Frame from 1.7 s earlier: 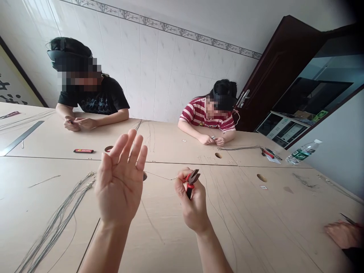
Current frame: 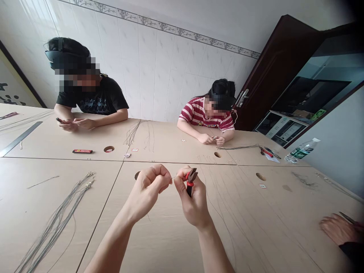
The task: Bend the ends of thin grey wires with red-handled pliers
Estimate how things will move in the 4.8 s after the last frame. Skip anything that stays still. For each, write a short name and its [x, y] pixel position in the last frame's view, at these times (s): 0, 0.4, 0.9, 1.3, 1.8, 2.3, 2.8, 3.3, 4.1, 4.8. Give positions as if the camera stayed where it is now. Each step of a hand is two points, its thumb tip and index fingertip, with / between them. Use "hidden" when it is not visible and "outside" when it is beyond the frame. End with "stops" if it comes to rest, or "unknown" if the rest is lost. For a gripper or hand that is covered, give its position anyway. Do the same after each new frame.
red-handled pliers: [190, 182] [190, 183] [190, 182] [190, 182] [188, 177] [176, 177] [175, 176] [175, 176] stops
thin grey wire: [172, 179] [172, 178] [173, 178] [173, 177] [172, 175] [163, 164] [165, 165] [168, 168] [170, 170] [170, 173]
left hand: [166, 180]/[165, 186] [166, 179]/[164, 185] [168, 177]/[166, 186] [167, 176]/[166, 185] [166, 173]/[165, 181] [158, 168]/[157, 173] [162, 170]/[161, 176] [165, 172]/[165, 177] [166, 172]/[167, 182] [167, 176]/[155, 186]
right hand: [177, 178]/[180, 187] [177, 177]/[179, 187] [178, 177]/[181, 187] [178, 177]/[181, 187] [176, 174]/[177, 180] [177, 187]/[173, 180] [176, 187]/[174, 181] [174, 178]/[176, 185] [175, 177]/[178, 185] [177, 179]/[180, 186]

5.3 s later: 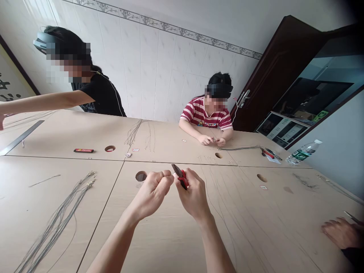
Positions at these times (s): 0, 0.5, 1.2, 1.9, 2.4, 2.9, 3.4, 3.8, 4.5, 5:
red-handled pliers: [181, 177] [180, 178] [191, 177] [192, 180] [191, 179] [193, 177] [191, 179] [190, 179] stops
left hand: [169, 178]/[158, 188] [167, 175]/[165, 187] [170, 171]/[167, 182] [175, 177]/[175, 183] [174, 175]/[175, 181] [173, 175]/[177, 180] [173, 177]/[174, 182] [173, 177]/[175, 183] [171, 173]/[173, 182] [171, 174]/[172, 182]

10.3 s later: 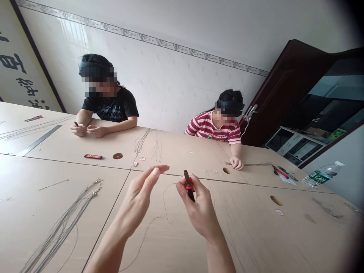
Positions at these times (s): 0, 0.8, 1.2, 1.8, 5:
thin grey wire: [164, 193] [159, 199] [158, 200] [156, 222] [159, 202]
left hand: [156, 169]/[166, 168] [166, 170]/[180, 184] [165, 171]/[174, 181] [181, 199]/[178, 204] unknown

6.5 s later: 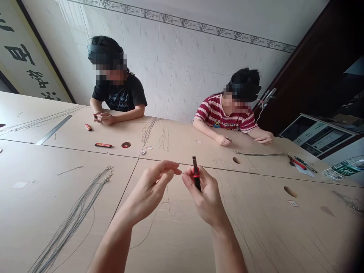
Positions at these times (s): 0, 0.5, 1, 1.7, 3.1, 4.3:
red-handled pliers: [196, 174] [198, 175] [200, 174] [199, 176] [210, 177] [206, 177]
thin grey wire: [168, 191] [169, 200] [173, 173] [171, 174] [157, 219] [188, 179]
left hand: [173, 168]/[180, 169] [186, 181]/[186, 186] [161, 174]/[153, 213] [157, 149]/[172, 154] [191, 182]/[191, 197] [187, 175]/[186, 185]
right hand: [183, 174]/[186, 181] [186, 174]/[188, 180] [189, 173]/[191, 182] [188, 176]/[191, 183] [197, 174]/[199, 182] [192, 178]/[197, 189]

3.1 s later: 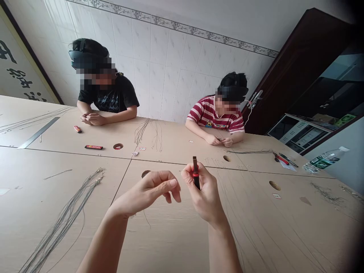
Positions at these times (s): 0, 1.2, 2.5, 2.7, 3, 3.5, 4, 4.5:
thin grey wire: [146, 216] [176, 177] stops
left hand: [179, 180]/[179, 193] [175, 173]/[174, 182] [176, 172]/[175, 183] [176, 172]/[175, 182] [175, 173]/[175, 181] stops
right hand: [185, 171]/[187, 179] [179, 176]/[185, 186] stops

